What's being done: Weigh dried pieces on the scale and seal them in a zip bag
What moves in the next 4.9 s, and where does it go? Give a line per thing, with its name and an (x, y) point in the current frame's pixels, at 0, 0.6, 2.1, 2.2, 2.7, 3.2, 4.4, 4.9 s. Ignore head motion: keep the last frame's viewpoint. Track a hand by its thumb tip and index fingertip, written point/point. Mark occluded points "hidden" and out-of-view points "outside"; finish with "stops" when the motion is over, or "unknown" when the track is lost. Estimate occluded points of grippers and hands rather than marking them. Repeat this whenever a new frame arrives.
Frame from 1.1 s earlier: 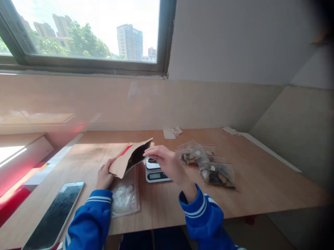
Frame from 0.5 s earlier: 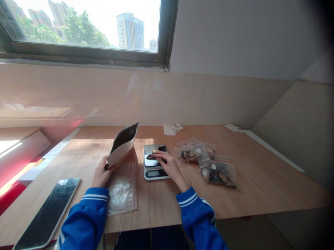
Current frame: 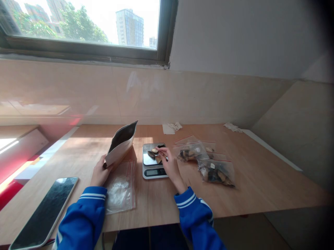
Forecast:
brown paper pouch: (122, 144) (123, 145) (123, 153) (124, 151) (122, 147) (120, 147) (120, 144) (123, 145)
right hand: (161, 154)/(157, 149) (157, 159)/(148, 154) (139, 152)/(127, 158) (146, 146)/(135, 150) (161, 140)/(159, 137) (155, 147)/(151, 146) unknown

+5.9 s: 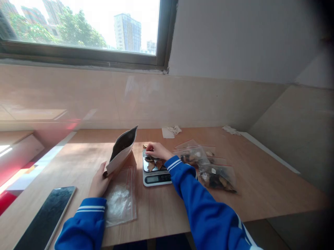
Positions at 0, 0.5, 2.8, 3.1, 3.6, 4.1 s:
brown paper pouch: (122, 151) (121, 151) (127, 162) (118, 148) (108, 146) (111, 148)
left hand: (111, 172)/(108, 163) (112, 172)/(109, 164) (114, 174)/(114, 161) (113, 171)/(110, 165) (111, 167)/(103, 162) (110, 172)/(96, 162)

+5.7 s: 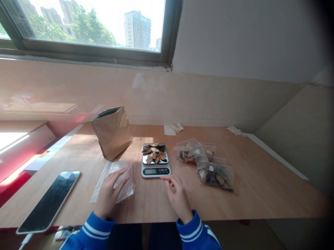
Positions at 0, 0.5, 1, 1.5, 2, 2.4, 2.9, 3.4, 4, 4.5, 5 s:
clear zip bag with red seal: (115, 181) (126, 170) (128, 160) stops
bunch of dried brown pieces: (155, 154) (155, 154) (155, 154) (155, 153) (155, 152) (148, 147) stops
dark dried piece: hidden hidden hidden hidden hidden hidden hidden hidden (156, 162) (153, 159) (141, 182)
left hand: (128, 179)/(129, 170) (112, 169)/(114, 163) (119, 157)/(118, 156) (118, 161)/(116, 157) (118, 160)/(117, 156) (121, 161)/(119, 156) (119, 161)/(117, 157) (120, 161)/(116, 156) (119, 160)/(116, 156) (120, 160)/(117, 157) (123, 161)/(120, 157)
right hand: (167, 180)/(162, 178) (147, 172)/(144, 170) (159, 157)/(165, 152) (163, 157)/(165, 155) (167, 153)/(166, 150) (146, 144)/(145, 142) (153, 153)/(157, 152) (154, 157)/(153, 156) (152, 160)/(152, 156) (158, 153)/(153, 151) (136, 148)/(133, 144)

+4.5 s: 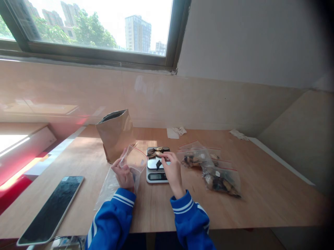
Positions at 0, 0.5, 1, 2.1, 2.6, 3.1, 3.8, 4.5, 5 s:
clear zip bag with red seal: (133, 165) (133, 166) (132, 167) (133, 168) (134, 169) (133, 169) (132, 170) (131, 170) (138, 177)
bunch of dried brown pieces: (158, 153) (158, 153) (158, 153) (156, 153) (154, 139) (134, 156) (132, 173) (131, 173) (141, 184)
dark dried piece: (159, 164) (150, 189) (148, 189) hidden hidden hidden hidden hidden hidden
left hand: (126, 165)/(123, 162) (129, 166)/(126, 161) (119, 170)/(120, 166) (121, 170)/(120, 166) (125, 169)/(123, 165) unknown
right hand: (164, 158)/(159, 156) (144, 153)/(140, 149) (152, 196)/(145, 191) (158, 154)/(158, 151) (151, 140)/(151, 134) (130, 158)/(129, 149) (151, 155)/(150, 154) (139, 152)/(134, 151) (149, 175)/(145, 172)

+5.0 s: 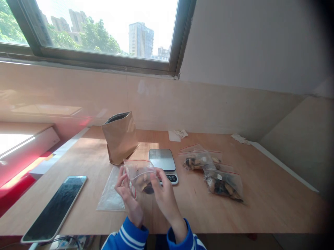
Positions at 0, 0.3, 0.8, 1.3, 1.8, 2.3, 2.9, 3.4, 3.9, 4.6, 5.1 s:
clear zip bag with red seal: (141, 178) (155, 185) (163, 190) (167, 190) (166, 192) (165, 192) (165, 192) (166, 195) stops
bunch of dried brown pieces: (145, 184) (156, 190) (162, 194) (166, 194) (164, 195) (163, 196) (163, 198) stops
left hand: (122, 185)/(126, 175) (142, 175)/(144, 173) (147, 178)/(152, 176) (151, 183)/(154, 178) (148, 183)/(149, 182) (147, 183)/(147, 181) (153, 186)/(151, 183) (151, 185)/(150, 185) (154, 185)/(154, 182) (156, 185)/(156, 183) (157, 187)/(158, 184)
right hand: (153, 176)/(149, 172) (171, 181)/(163, 176) (184, 181)/(178, 179) (189, 184)/(180, 179) (192, 183)/(184, 182) (190, 184)/(186, 181) (185, 186)/(183, 182) (188, 184)/(184, 182) (183, 185)/(179, 182) (180, 188)/(177, 183) (179, 187)/(177, 183)

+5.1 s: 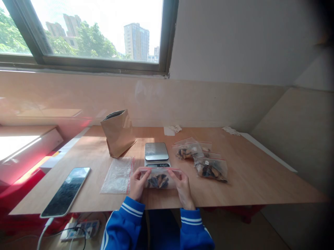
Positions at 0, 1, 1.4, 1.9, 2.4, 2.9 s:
clear zip bag with red seal: (159, 178) (158, 179) (159, 181) (159, 180) (161, 182) (177, 169)
bunch of dried brown pieces: (158, 181) (157, 182) (159, 183) (159, 182) (161, 185) (177, 174)
left hand: (150, 171)/(151, 170) (153, 173)/(154, 172) (157, 176)/(156, 175) (158, 175)/(157, 175) (157, 174)/(161, 175) (148, 162)/(159, 165)
right hand: (169, 171)/(168, 168) (165, 174)/(164, 172) (163, 176)/(159, 173) (162, 174)/(161, 174) (171, 171)/(164, 175) (193, 156)/(183, 162)

